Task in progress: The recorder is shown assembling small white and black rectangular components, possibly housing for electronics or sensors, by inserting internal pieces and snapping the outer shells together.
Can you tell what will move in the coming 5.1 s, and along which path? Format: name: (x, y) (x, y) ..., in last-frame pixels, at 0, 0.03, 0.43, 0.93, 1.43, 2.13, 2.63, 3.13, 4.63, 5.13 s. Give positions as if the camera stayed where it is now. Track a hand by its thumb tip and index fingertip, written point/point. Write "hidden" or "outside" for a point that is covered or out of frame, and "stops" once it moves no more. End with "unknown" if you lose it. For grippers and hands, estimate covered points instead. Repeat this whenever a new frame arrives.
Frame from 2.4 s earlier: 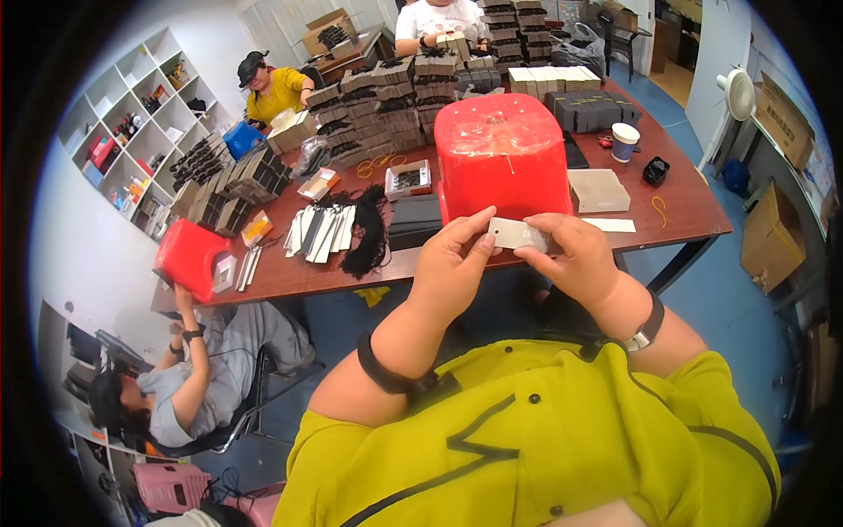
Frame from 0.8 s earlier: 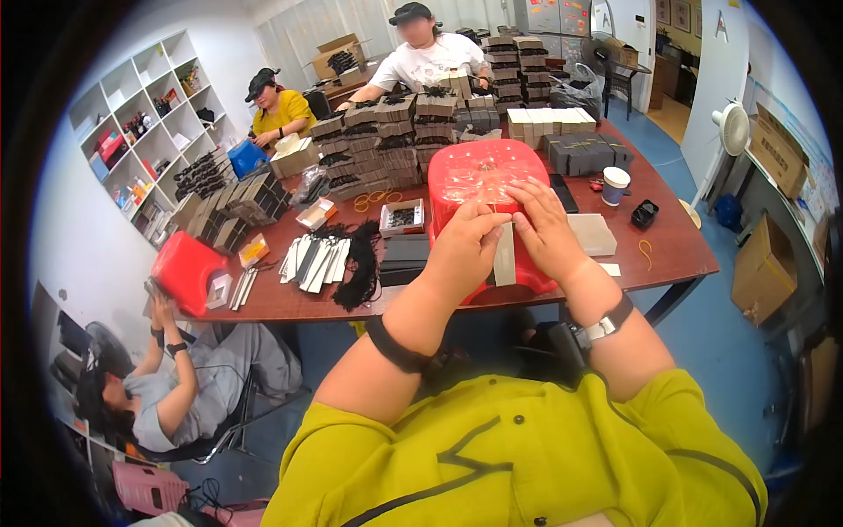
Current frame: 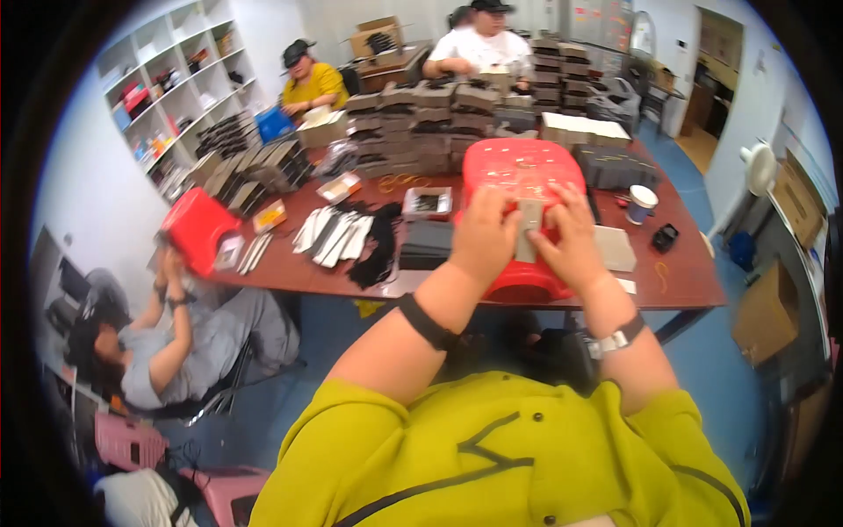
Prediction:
thin black string: hidden hidden hidden hidden hidden (488, 259) hidden hidden (518, 288) (518, 290)
left hand: (515, 214)/(509, 201) (515, 223)/(510, 212) (379, 251)/(373, 252) (344, 229)/(342, 232) (485, 289)/(493, 278) (431, 239)/(423, 243) (422, 215)/(415, 210) (420, 210)/(418, 205) (498, 289)/(496, 282) (499, 289)/(496, 283)
right hand: (535, 232)/(553, 227) (538, 234)/(556, 230) (547, 241)/(559, 236) (570, 230)/(577, 219) (492, 291)/(480, 258) (544, 280)/(543, 282) (555, 278)/(553, 281) (551, 275)/(549, 278) (532, 300)/(536, 295) (531, 302)/(535, 296)

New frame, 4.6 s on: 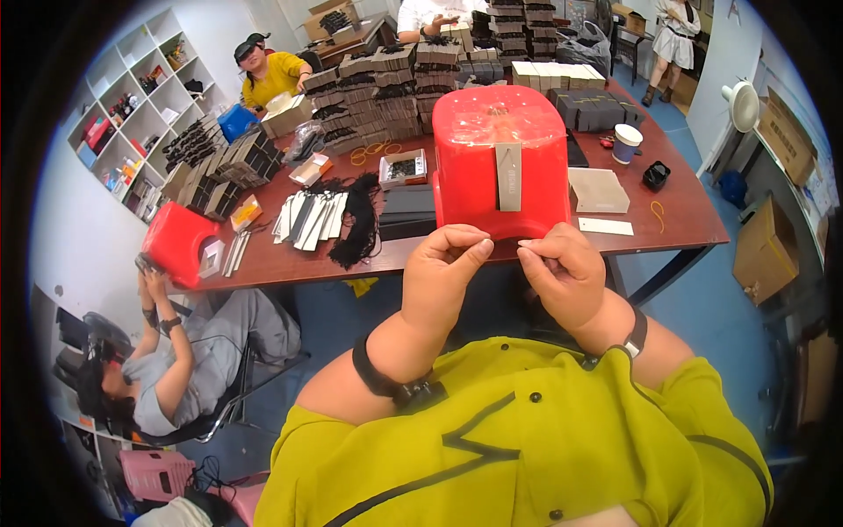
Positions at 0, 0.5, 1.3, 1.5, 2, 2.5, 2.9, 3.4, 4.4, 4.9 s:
thin black string: (506, 242) (507, 244) (509, 242) (510, 242) (507, 246) (501, 247) hidden hidden (493, 258) (490, 262)
right hand: (523, 254)/(527, 248) (523, 256)/(526, 249) (526, 254)/(532, 249) (528, 253)/(534, 248) (522, 256)/(525, 249) (510, 249)/(504, 249) (586, 182)/(579, 186) (554, 206)/(548, 208) (507, 254)/(498, 258) (501, 264)/(496, 265)

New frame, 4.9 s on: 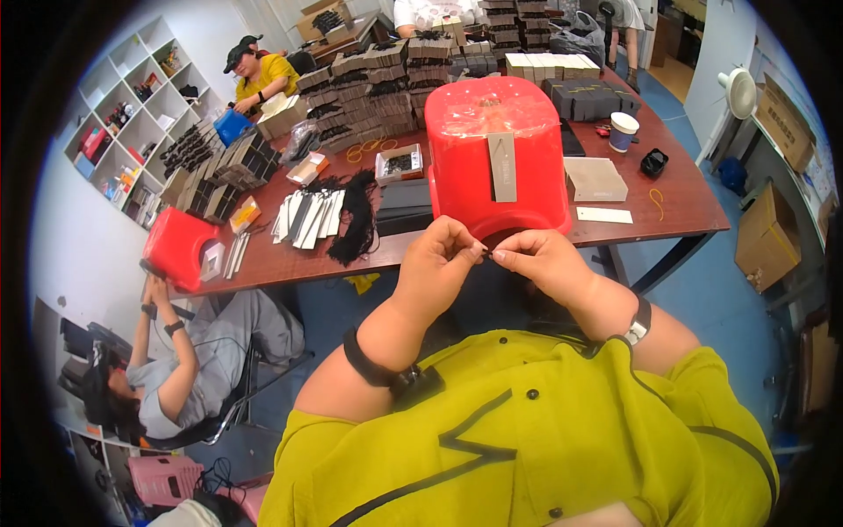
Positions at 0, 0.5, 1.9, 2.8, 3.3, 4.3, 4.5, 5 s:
thin black string: (487, 254) (494, 268) (503, 234) (502, 278) (494, 269) (502, 254) (498, 252) (491, 252)
left hand: (479, 248)/(473, 243) (489, 276)/(491, 261) (497, 245)/(497, 243) (493, 282)/(502, 270) (492, 269)/(492, 262) (496, 263)/(489, 255) (493, 257)/(488, 254) (481, 251)/(477, 250)
right hand: (498, 256)/(494, 258) (499, 268)/(499, 267) (512, 232)/(497, 235) (510, 288)/(510, 280) (501, 269)/(503, 262) (509, 249)/(503, 252) stops

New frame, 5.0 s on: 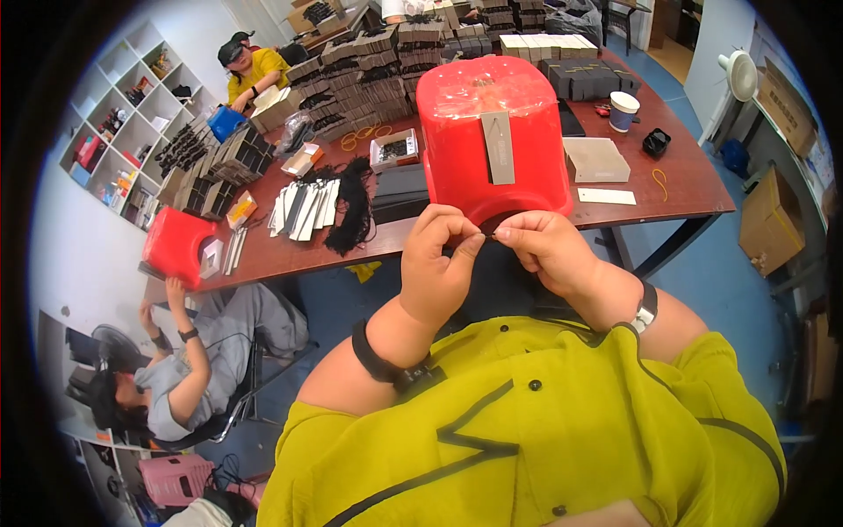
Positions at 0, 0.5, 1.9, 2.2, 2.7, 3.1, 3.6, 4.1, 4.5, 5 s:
beige layered hang tag: (499, 148) (499, 148) (499, 148) (499, 148) (499, 148) (499, 148) (499, 148) (497, 149) (508, 159) (468, 250)
thin black string: (489, 236) (487, 230) (483, 236) (486, 236) (497, 229) (499, 215) (473, 158) (467, 162) (474, 175) (487, 171)
left hand: (478, 235)/(474, 234) (483, 235)/(480, 230) (469, 224)/(472, 226) (497, 241)/(489, 212) (472, 230)/(469, 231) (470, 217)/(469, 224) (437, 172)/(437, 178) (435, 185)/(433, 192) (448, 209)/(442, 212) (462, 215)/(460, 220)
right hand: (502, 229)/(495, 234) (498, 234)/(489, 233) (496, 236)/(486, 237) (496, 241)/(487, 243) (517, 223)/(517, 227) (525, 200)/(520, 207) (519, 140)/(517, 127) (510, 134)/(510, 116) (511, 151)/(513, 140) (486, 195)/(482, 197)

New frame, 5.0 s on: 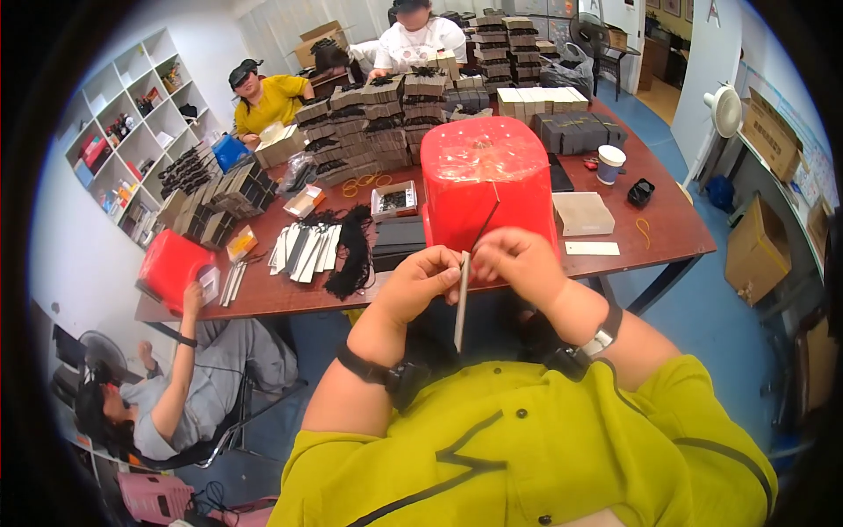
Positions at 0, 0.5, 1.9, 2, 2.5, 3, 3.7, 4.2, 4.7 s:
beige layered hang tag: (462, 302) (469, 284) (493, 304) (487, 297) (482, 285) (495, 299) (512, 287) (318, 227) (292, 244)
thin black string: (482, 229) (477, 246) (499, 281) (498, 277) (512, 252) (521, 266) (543, 259) hidden hidden
left hand: (458, 270)/(455, 273) (461, 259)/(458, 262) (507, 324)/(510, 298) (499, 318)/(500, 300) (499, 302)/(491, 284) (503, 324)/(496, 280) (501, 305)/(493, 278) (327, 241)/(315, 231) (294, 254)/(287, 252)
right hand: (481, 252)/(476, 253) (507, 208)/(501, 217) (496, 284)/(485, 285) (499, 273)/(483, 269) (532, 234)/(521, 226) (536, 233)/(532, 228) (557, 222)/(558, 216) (567, 231)/(561, 228) (586, 229)/(583, 228)

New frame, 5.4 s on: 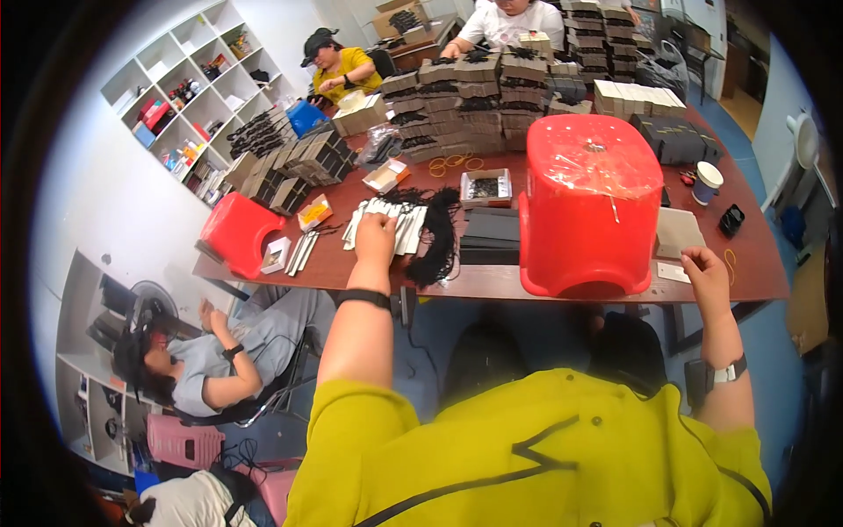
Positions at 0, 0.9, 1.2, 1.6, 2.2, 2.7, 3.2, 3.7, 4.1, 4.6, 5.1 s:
white hang tag: (673, 273) (673, 273) (673, 273) (673, 273) (673, 273) (673, 273) (673, 273) (632, 307) (610, 333) (612, 332) (637, 244)
black hang tag: hidden hidden hidden hidden (484, 257) (484, 257) (481, 251) (555, 278) hidden hidden hidden
thin black string: hidden hidden (431, 224) (394, 200) hidden hidden hidden hidden hidden hidden (565, 287)
left hand: (395, 225)/(387, 228) (427, 241)/(418, 242) (424, 226)/(427, 220) (384, 187)/(386, 187) (463, 263)/(464, 246) (457, 266)/(455, 251) (452, 254)/(444, 249) (519, 258)/(517, 257) (569, 286)/(574, 287) (567, 287)/(576, 288) (543, 280)/(553, 293)
right hand: (682, 257)/(681, 254) (667, 278)/(669, 261) (675, 278)/(677, 264) (672, 276)/(676, 264) (674, 276)/(677, 266) (668, 278)/(672, 265) (672, 278)/(676, 266) (635, 298)/(644, 266) (604, 328)/(610, 294) (600, 330)/(604, 296) (629, 241)/(643, 216)

